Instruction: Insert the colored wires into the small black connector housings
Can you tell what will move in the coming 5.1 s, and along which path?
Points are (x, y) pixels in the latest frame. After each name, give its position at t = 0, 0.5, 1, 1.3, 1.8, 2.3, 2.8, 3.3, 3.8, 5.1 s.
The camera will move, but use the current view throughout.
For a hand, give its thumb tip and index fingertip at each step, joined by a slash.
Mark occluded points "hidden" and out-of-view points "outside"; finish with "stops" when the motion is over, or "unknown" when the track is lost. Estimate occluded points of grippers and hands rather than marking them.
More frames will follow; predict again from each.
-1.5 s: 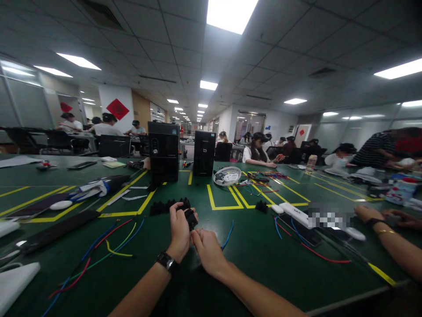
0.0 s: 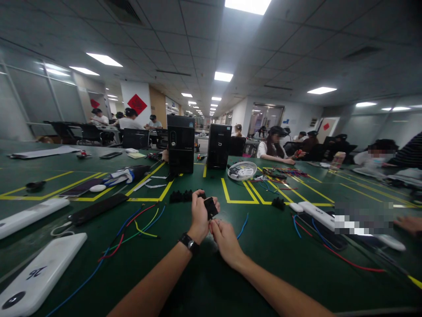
black connector housing: (210, 208) (216, 216) (225, 207) (218, 197) (212, 193) stops
black connector housing: (278, 203) (278, 203) (278, 203) (278, 203) (278, 203) (278, 203) (278, 203) (278, 203) (278, 203) (218, 201)
long blue wire: (242, 230) (256, 231) (256, 209) (201, 217) (211, 223) (206, 199) (135, 218) (159, 216) (154, 241) (154, 241)
blue wire: (296, 226) (296, 226) (296, 226) (296, 226) (296, 226) (296, 226) (296, 226) (296, 226) (295, 220) (250, 207)
left hand: (206, 197)/(204, 191) (213, 198)/(215, 204) (213, 193)/(214, 190) (206, 212)/(211, 212) (211, 220)/(217, 217) (211, 202)/(219, 204) (157, 202)/(158, 198) (158, 215)/(154, 203) (261, 225)/(259, 209) (226, 210)/(217, 196)
right hand: (212, 221)/(213, 236) (215, 224)/(217, 216) (223, 212)/(223, 201) (218, 200)/(215, 191) (212, 194)/(210, 183) (196, 173)/(191, 179) (243, 210)/(236, 207) (303, 226)/(298, 224) (299, 224)/(297, 223) (250, 206)/(249, 214)

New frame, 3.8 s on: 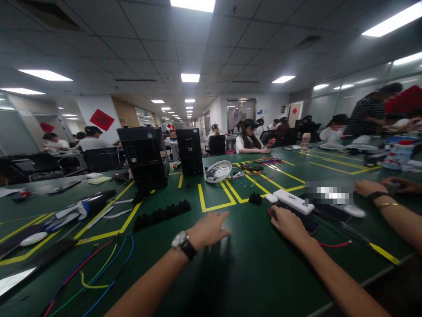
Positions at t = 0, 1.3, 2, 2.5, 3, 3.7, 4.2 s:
black connector housing: (255, 199) (180, 218) (171, 215) (174, 217) (176, 218) (181, 222) (181, 225)
blue wire: (269, 213) (216, 216) (185, 239) (187, 241) stops
left hand: (231, 232)/(230, 213) (187, 228)/(178, 213) (171, 225)/(169, 208) (172, 227)/(171, 208) (180, 225)/(177, 210) stops
right hand: (273, 216)/(272, 215) (215, 216)/(217, 223) (186, 241)/(187, 254) (186, 240)/(195, 255) (186, 242)/(193, 256) (186, 244)/(185, 254) (185, 244)/(187, 252)

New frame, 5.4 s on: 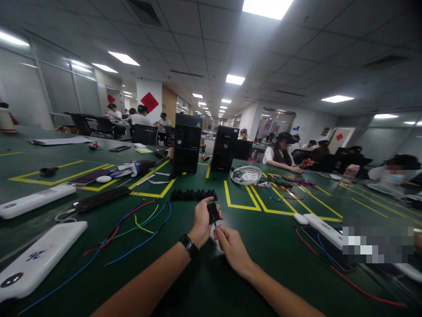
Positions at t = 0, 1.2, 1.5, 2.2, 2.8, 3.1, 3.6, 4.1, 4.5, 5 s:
black connector housing: (212, 195) (212, 195) (212, 195) (212, 195) (212, 195) (212, 195) (213, 193) (244, 201) (275, 208) (266, 205)
black connector housing: (213, 213) (212, 209) (213, 208) (220, 223) (233, 202) (225, 197) (222, 194) (253, 202) (286, 209) (274, 206)
black connector housing: (177, 195) (177, 195) (177, 195) (177, 195) (177, 195) (181, 194) (184, 194) (216, 199) (247, 205) (242, 203)
black connector housing: (189, 195) (189, 195) (189, 195) (189, 195) (189, 195) (189, 195) (192, 195) (224, 200) (254, 206) (249, 204)
black connector housing: (200, 195) (200, 195) (200, 195) (200, 195) (200, 195) (200, 195) (203, 195) (234, 200) (265, 207) (256, 205)
blue wire: (216, 227) (215, 225) (218, 224) (230, 227) hidden hidden hidden hidden hidden hidden
left hand: (210, 200)/(212, 197) (207, 201)/(208, 195) (209, 199)/(211, 193) (216, 204)/(220, 208) (191, 191)/(191, 182) (182, 199)/(186, 188) (182, 196)/(187, 188) (214, 202)/(220, 193) (245, 206)/(248, 195) (244, 206)/(243, 197)
right hand: (216, 228)/(216, 241) (218, 228)/(215, 241) (223, 223)/(218, 236) (219, 232)/(223, 212) (232, 201)/(231, 198) (226, 197)/(223, 190) (223, 196)/(220, 188) (255, 204)/(251, 196) (289, 210)/(282, 201) (280, 211)/(273, 201)

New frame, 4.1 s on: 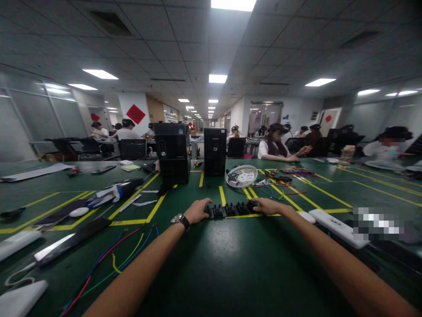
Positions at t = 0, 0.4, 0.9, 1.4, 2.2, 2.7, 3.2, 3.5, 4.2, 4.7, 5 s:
black connector housing: (241, 209) (277, 210) (266, 209) (264, 208) (257, 209) (269, 210) stops
black connector housing: (252, 207) (288, 209) (276, 207) (274, 207) (265, 209) (282, 210) stops
black connector housing: (210, 212) (246, 212) (240, 210) (239, 208) (233, 210) (233, 212) (233, 212) (233, 212) (228, 240) (194, 224) (196, 228)
black connector housing: (220, 211) (254, 211) (248, 210) (245, 209) stops
black connector housing: (231, 210) (266, 210) (256, 210) (254, 209) (248, 209) (256, 209) stops
blue wire: hidden hidden hidden hidden hidden (241, 229) (161, 247) (147, 250) stops
red wire: (332, 263) (332, 263) (332, 263) (332, 263) (332, 263) (332, 263) (332, 263) (332, 263) (338, 274) (248, 269) (247, 276)
left hand: (208, 216)/(213, 204) (244, 215)/(246, 200) (243, 215)/(240, 204) (240, 212)/(238, 202) (233, 217)/(234, 204) (221, 222)/(226, 212) (193, 205)/(201, 195) (231, 215)/(225, 200) (232, 249)/(234, 229) (207, 234)/(200, 214) (207, 239)/(203, 217)
right hand: (254, 209)/(249, 200) (292, 210)/(283, 201) (283, 213)/(273, 202) (282, 212)/(273, 201) (271, 209)/(266, 206) (246, 230)/(242, 224) (174, 244)/(170, 229) (280, 231)/(273, 229) (285, 237)/(280, 236) (207, 234)/(208, 241) (206, 246)/(208, 252)

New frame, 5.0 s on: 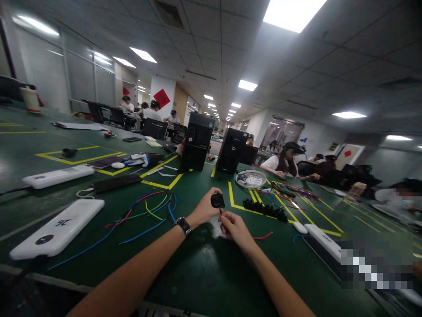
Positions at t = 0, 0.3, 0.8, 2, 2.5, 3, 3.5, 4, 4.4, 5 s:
black connector housing: (217, 201) (219, 202) (221, 203) (219, 205) (215, 207) (211, 208) (211, 208) (211, 206) (210, 205) (215, 178)
red wire: (254, 238) (254, 231) (257, 230) (275, 246) (273, 247) (261, 249) (256, 245) (262, 234) (261, 239) (213, 214)
left hand: (223, 211)/(223, 195) (222, 212)/(225, 197) (226, 214)/(227, 197) (229, 210)/(219, 192) (216, 194)/(220, 200) (210, 200)/(214, 201) (211, 198)/(216, 201) (212, 197)/(216, 199) (210, 194)/(215, 196) (217, 167)/(218, 162)
right hand: (221, 216)/(220, 222) (222, 215)/(221, 222) (222, 215)/(222, 223) (223, 216)/(221, 225) (217, 219)/(215, 229) (216, 221)/(216, 233) (214, 220)/(212, 231) (219, 216)/(215, 229) (217, 218)/(215, 228) (198, 193)/(195, 191)

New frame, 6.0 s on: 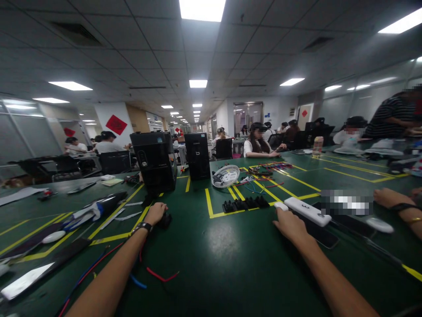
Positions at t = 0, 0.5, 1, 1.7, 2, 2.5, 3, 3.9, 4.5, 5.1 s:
black connector housing: (165, 219) (167, 219) (160, 219) (151, 218) stops
black connector housing: (228, 207) (228, 207) (228, 207) (224, 210) (196, 216) (210, 222) (191, 217) (194, 217) (195, 220) (202, 224)
blue wire: hidden hidden hidden (258, 220) (260, 216) (221, 239) (200, 227) (199, 237) (197, 241) (205, 241)
left hand: (165, 205)/(166, 211) (170, 222)/(173, 215) (164, 220)/(167, 205) (229, 214)/(222, 208) (202, 220)/(195, 215) (217, 229)/(208, 215) (200, 224)/(193, 212) (198, 226)/(194, 209) (201, 223)/(192, 207) (207, 223)/(192, 207)
right hand: (276, 221)/(277, 216) (278, 227)/(276, 220) (275, 229)/(275, 223) (267, 229)/(265, 226) (261, 225)/(260, 224) (226, 234)/(228, 244) (205, 230)/(204, 231) (205, 239)/(207, 247) (203, 242)/(204, 251) (203, 237)/(206, 244)

